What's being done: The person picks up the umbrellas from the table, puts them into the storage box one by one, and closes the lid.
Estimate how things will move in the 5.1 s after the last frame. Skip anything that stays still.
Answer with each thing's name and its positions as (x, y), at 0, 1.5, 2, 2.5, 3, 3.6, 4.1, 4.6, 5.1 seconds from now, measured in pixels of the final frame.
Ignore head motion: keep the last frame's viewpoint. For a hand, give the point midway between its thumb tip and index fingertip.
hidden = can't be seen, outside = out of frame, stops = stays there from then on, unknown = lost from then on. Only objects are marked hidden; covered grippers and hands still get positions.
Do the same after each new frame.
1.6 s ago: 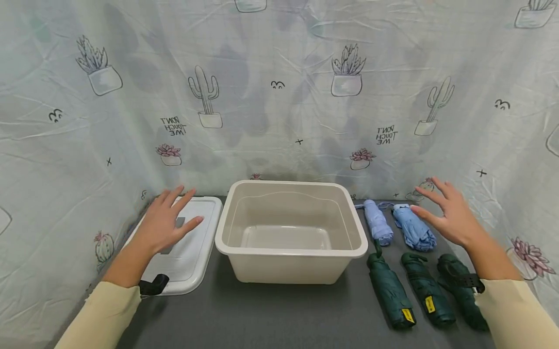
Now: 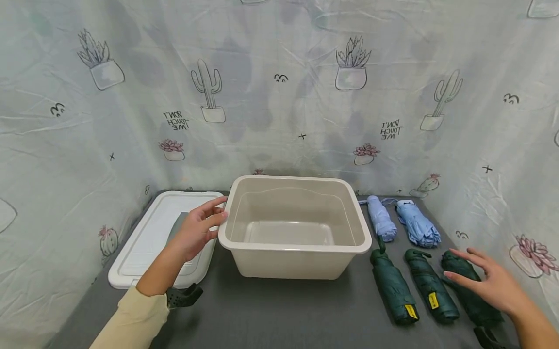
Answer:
dark green folded umbrella: (470, 288) (470, 288) (470, 288) (469, 289) (466, 286) (461, 275) (448, 264) (437, 254) (426, 241)
right hand: (451, 261) (453, 277) (452, 279) (452, 280) (450, 277) (448, 265) (435, 255) (427, 239) (418, 228)

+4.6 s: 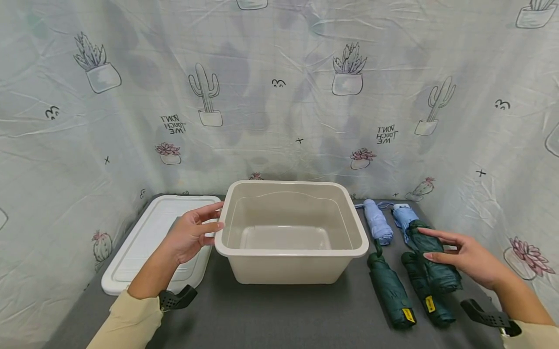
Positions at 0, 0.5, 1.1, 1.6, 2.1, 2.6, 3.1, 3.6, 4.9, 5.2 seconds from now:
dark green folded umbrella: (434, 257) (423, 243) (406, 231) (393, 222) (376, 214) (352, 210) (329, 207) (304, 208) (277, 221) (271, 228)
right hand: (423, 242) (414, 231) (397, 223) (384, 212) (366, 203) (342, 198) (318, 194) (293, 197) (263, 212) (258, 219)

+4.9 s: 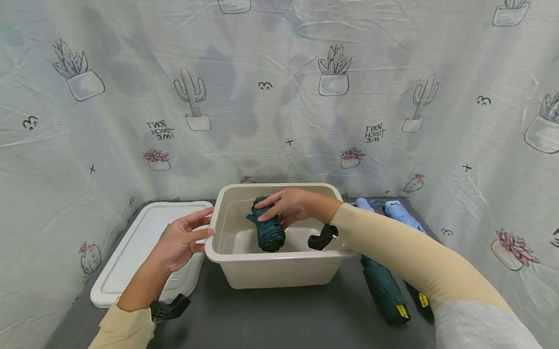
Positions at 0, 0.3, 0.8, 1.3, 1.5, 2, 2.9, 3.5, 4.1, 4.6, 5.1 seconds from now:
dark green folded umbrella: (268, 224) (263, 231) (259, 237) (256, 240) (252, 243) (245, 243) stops
right hand: (254, 215) (250, 223) (246, 234) (244, 238) (244, 238) (247, 230) (281, 195) (310, 194) (338, 201) (359, 212) (375, 228)

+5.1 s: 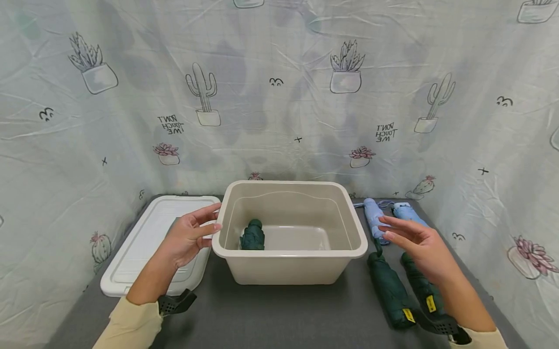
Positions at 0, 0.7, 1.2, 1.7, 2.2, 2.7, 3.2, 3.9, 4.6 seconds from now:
right hand: (385, 229) (402, 247) (410, 261) (419, 270) (418, 275) (417, 277) stops

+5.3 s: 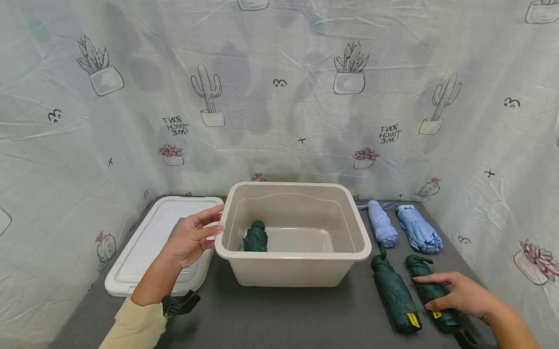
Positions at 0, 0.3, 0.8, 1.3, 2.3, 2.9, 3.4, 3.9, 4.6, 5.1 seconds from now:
dark green folded umbrella with yellow tag: (434, 292) (434, 292) (434, 291) (430, 281) (412, 256) (404, 242) (393, 228) (382, 216) (366, 208) (349, 205)
right hand: (422, 293) (423, 293) (424, 288) (420, 281) (404, 257) (398, 240) (388, 224) (376, 213) (360, 204) (344, 198)

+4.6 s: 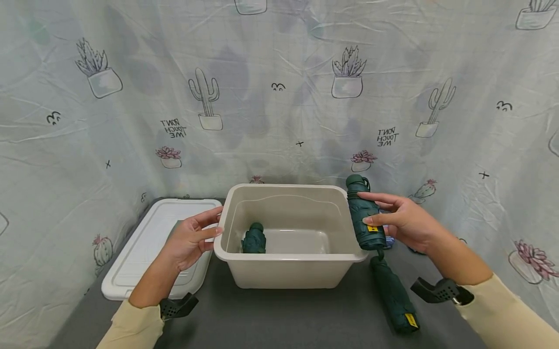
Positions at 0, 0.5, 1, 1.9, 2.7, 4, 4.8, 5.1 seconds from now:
dark green folded umbrella with yellow tag: (365, 212) (348, 209) (326, 210) (298, 215) (285, 226) (272, 244) stops
right hand: (359, 208) (343, 202) (319, 202) (289, 208) (273, 222) (271, 240) (279, 220) (289, 211)

